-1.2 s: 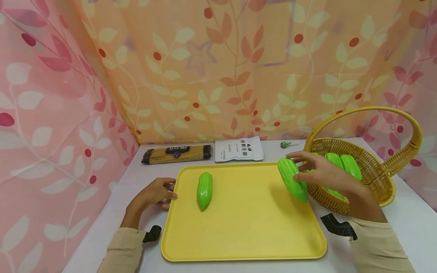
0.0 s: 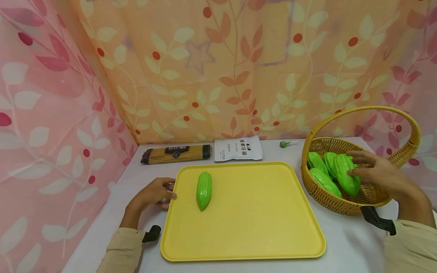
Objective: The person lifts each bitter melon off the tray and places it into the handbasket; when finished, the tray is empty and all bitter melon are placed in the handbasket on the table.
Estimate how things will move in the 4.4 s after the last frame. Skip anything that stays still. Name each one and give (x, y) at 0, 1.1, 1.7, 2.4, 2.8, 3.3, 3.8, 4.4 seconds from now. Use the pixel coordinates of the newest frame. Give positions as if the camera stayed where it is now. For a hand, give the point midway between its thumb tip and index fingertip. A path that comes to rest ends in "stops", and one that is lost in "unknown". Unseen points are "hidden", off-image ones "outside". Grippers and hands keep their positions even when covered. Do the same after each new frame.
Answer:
green bitter melon: (346, 174) (345, 183) (347, 186) stops
right hand: (349, 162) (348, 166) (345, 159) (296, 163) (267, 175) (245, 185) (218, 185) (201, 189)

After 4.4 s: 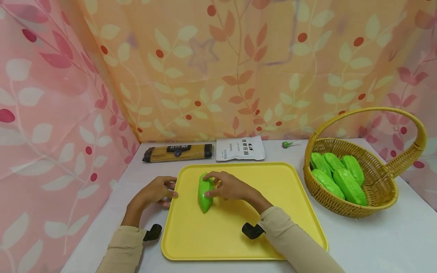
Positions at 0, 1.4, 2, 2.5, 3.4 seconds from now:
green bitter melon: (205, 192) (268, 189) (308, 177) (358, 171) (369, 184)
right hand: (203, 189) (259, 180) (303, 165) (361, 156) (376, 170)

